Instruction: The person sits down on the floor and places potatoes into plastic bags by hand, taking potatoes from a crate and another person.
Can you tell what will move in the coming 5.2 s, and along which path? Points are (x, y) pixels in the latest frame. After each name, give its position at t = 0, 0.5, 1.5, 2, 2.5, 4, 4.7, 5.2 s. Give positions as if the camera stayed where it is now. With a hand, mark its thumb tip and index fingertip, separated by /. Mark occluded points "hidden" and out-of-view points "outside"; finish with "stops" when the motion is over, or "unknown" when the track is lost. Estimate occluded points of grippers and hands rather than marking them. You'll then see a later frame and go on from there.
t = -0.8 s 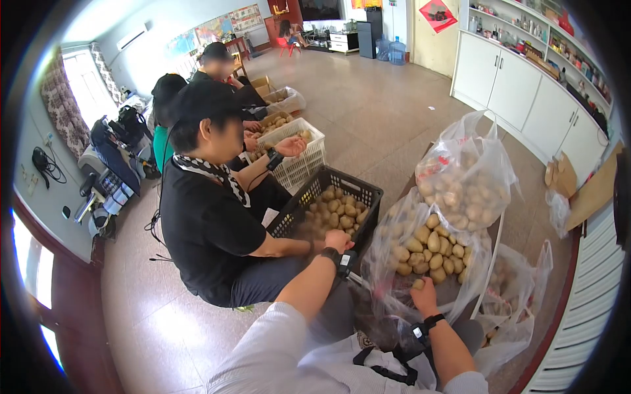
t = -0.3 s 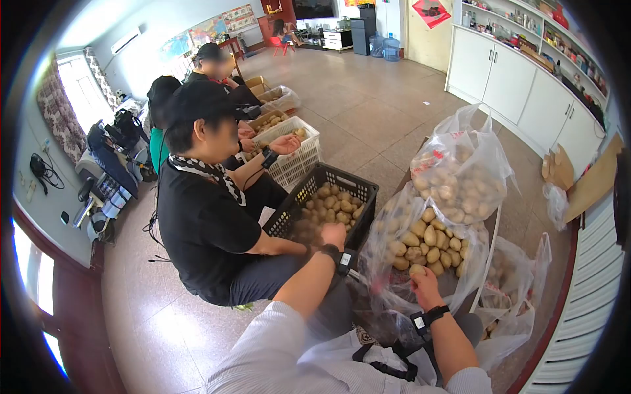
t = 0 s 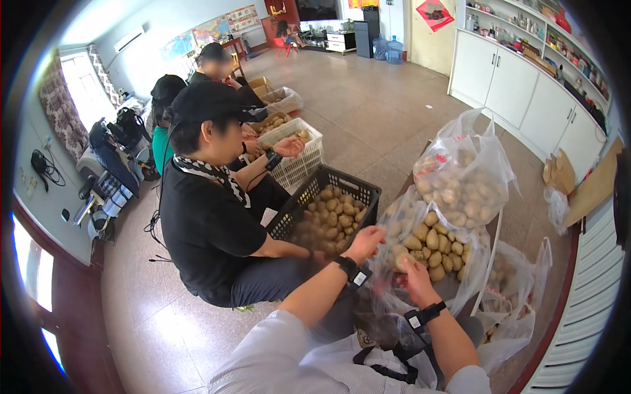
yellow-brown potato: (404, 262) (390, 248) hidden hidden hidden hidden hidden hidden
oblong yellow-brown potato: hidden hidden (432, 274) (429, 277) (425, 281) (393, 255) (347, 232) hidden
left hand: (383, 229)/(384, 233) (392, 231)/(394, 242) (348, 236)/(344, 237) (342, 237)/(341, 237) (339, 239)/(334, 238) (397, 238)/(401, 247) (345, 221)/(348, 224) (341, 241)/(338, 239)
right hand: (404, 256)/(400, 259) (406, 256)/(404, 261) (428, 283)/(441, 265) (425, 285)/(436, 271) (421, 289)/(428, 273) (404, 248)/(403, 253) (423, 288)/(433, 278) (440, 272)/(456, 260)

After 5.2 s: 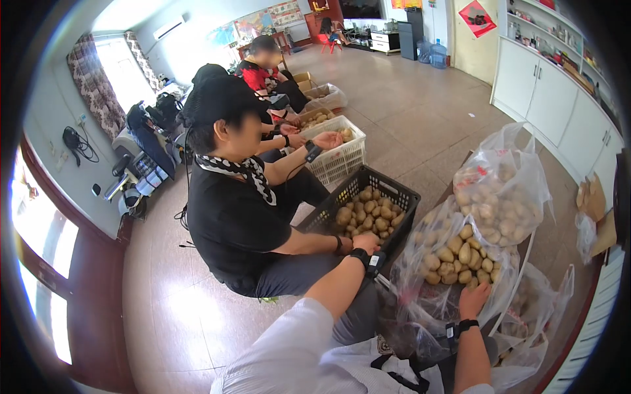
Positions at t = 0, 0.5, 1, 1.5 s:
left hand: (375, 244)/(373, 242) (382, 229)/(379, 227) (384, 229)/(384, 229) (387, 229)/(387, 230)
right hand: (468, 287)/(485, 277) (463, 283)/(478, 269) (453, 287)/(464, 275) (451, 297)/(461, 282)

